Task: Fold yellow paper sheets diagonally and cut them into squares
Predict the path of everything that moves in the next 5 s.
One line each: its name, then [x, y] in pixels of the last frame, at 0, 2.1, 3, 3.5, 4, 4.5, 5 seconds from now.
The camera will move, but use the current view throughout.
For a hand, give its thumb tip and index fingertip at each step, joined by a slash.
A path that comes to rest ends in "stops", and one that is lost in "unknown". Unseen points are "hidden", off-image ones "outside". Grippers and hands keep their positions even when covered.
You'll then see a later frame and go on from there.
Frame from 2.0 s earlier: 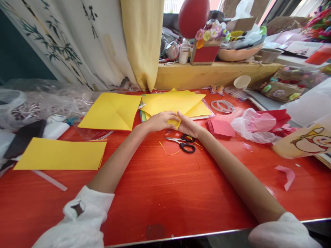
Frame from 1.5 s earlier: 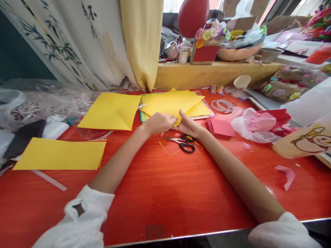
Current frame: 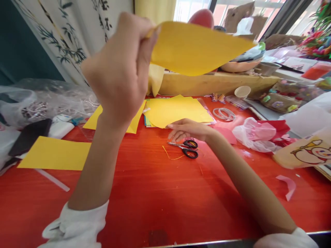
yellow paper sheet: [194, 48] [220, 177] [177, 184] [170, 180] [170, 178] [170, 168] [177, 163]
left hand: [155, 24]/[157, 38] [157, 114]/[171, 109] [191, 173]/[209, 182] [152, 156]/[158, 151] [148, 154]/[154, 151] [147, 159]/[147, 160] [155, 153]/[151, 158]
right hand: [169, 126]/[166, 129] [230, 142]/[232, 147] [195, 149]/[192, 139] [178, 243]/[170, 216] unknown

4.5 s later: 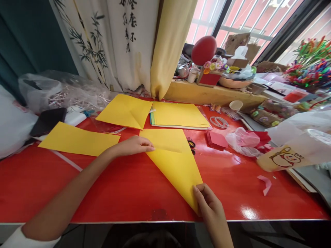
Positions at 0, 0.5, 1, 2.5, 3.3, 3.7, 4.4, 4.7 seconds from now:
yellow paper sheet: [173, 160] [178, 157] [177, 155] [179, 152] stops
left hand: [154, 151]/[153, 152] [160, 147]/[156, 152] [161, 146]/[157, 148] [192, 188]/[203, 185] [194, 189]/[206, 183] stops
right hand: [194, 186]/[196, 198] [215, 186]/[213, 180] [205, 206]/[203, 190] [223, 222]/[217, 206] [223, 220]/[217, 204] stops

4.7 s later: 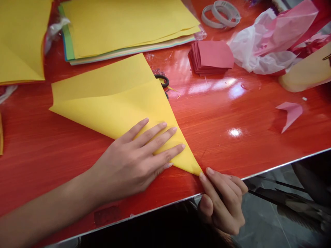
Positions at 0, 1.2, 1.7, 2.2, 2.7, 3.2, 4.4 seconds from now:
left hand: [165, 162]/[183, 147] [165, 162]/[183, 147] [165, 162]/[184, 147] [166, 162]/[184, 146] [167, 161]/[184, 146] [185, 195]/[199, 170] [175, 185]/[187, 165]
right hand: [207, 193]/[202, 177] [204, 192]/[193, 176] [206, 191]/[194, 176] [205, 190]/[195, 174] [209, 188]/[197, 174] [209, 185]/[198, 175] [209, 186]/[196, 175]

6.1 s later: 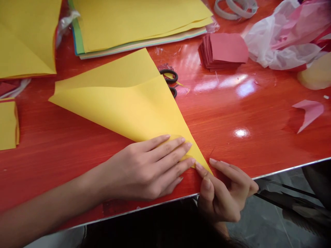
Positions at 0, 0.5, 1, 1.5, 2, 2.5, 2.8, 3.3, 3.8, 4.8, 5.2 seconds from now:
yellow paper sheet: [133, 105] [133, 105] [135, 105] [134, 110] [135, 110] [133, 112] [133, 112] [137, 115] [133, 111] [128, 116] [127, 117]
left hand: [181, 177]/[193, 160] [177, 175]/[186, 161] [136, 158]/[148, 150] [79, 137]/[90, 126] [79, 134]/[78, 120] [180, 190]/[181, 167] [117, 164]/[123, 146] [66, 140]/[66, 121] [188, 194]/[200, 169] [95, 164]/[85, 131] [92, 170]/[80, 141]
right hand: [206, 176]/[197, 164] [205, 176]/[197, 164] [207, 176]/[198, 164] [206, 175]/[198, 165] [209, 177]/[200, 167] [207, 176]/[200, 168] [207, 175]/[200, 167] [218, 181]/[209, 176] [219, 182]/[207, 176] [227, 190]/[214, 185] unknown

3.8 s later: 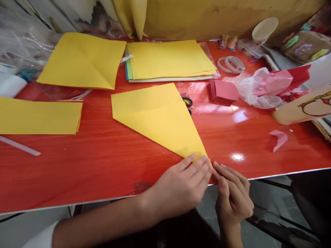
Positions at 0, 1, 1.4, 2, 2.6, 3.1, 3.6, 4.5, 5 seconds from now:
yellow paper sheet: [163, 121] [159, 123] [159, 123] [160, 121] [81, 42] [113, 88] [156, 100] [148, 160] [133, 130]
black-handled scissors: [187, 104] [187, 104] [187, 104] [187, 104] [187, 104] [176, 107] [178, 104] [181, 96] [193, 94]
left hand: [199, 182]/[208, 166] [132, 154]/[130, 129] [129, 157]/[127, 135] [135, 135]/[141, 128] [77, 80]/[81, 84] [119, 107]/[114, 106] [123, 115]/[129, 111] [137, 128]/[140, 113] [110, 99]/[115, 96]
right hand: [220, 178]/[212, 171] [226, 184]/[217, 177] unknown

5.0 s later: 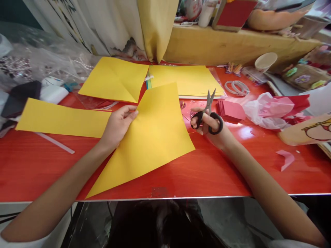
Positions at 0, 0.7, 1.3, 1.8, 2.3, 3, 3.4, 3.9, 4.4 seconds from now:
yellow paper sheet: [150, 138] [165, 121] [178, 94] [175, 89] [169, 93] [164, 96] [163, 96] [145, 73] [130, 64]
black-handled scissors: [207, 112] [205, 118] [239, 106] [238, 107] [230, 109] [212, 115] [211, 115] [258, 157] [176, 154]
left hand: [139, 111]/[141, 108] [151, 138]/[157, 134] [171, 138]/[172, 154] [168, 126]/[169, 147] [165, 124]/[166, 145] [160, 121]/[162, 136] [160, 122]/[163, 130] [152, 112]/[154, 128] [151, 114]/[158, 133]
right hand: [202, 114]/[193, 110] [188, 125]/[191, 119] [215, 112]/[219, 102] [207, 119]/[211, 106] [212, 117]/[206, 117] [193, 122]/[197, 115] [192, 123]/[196, 113] [226, 162]/[221, 135] [164, 166]/[162, 157]

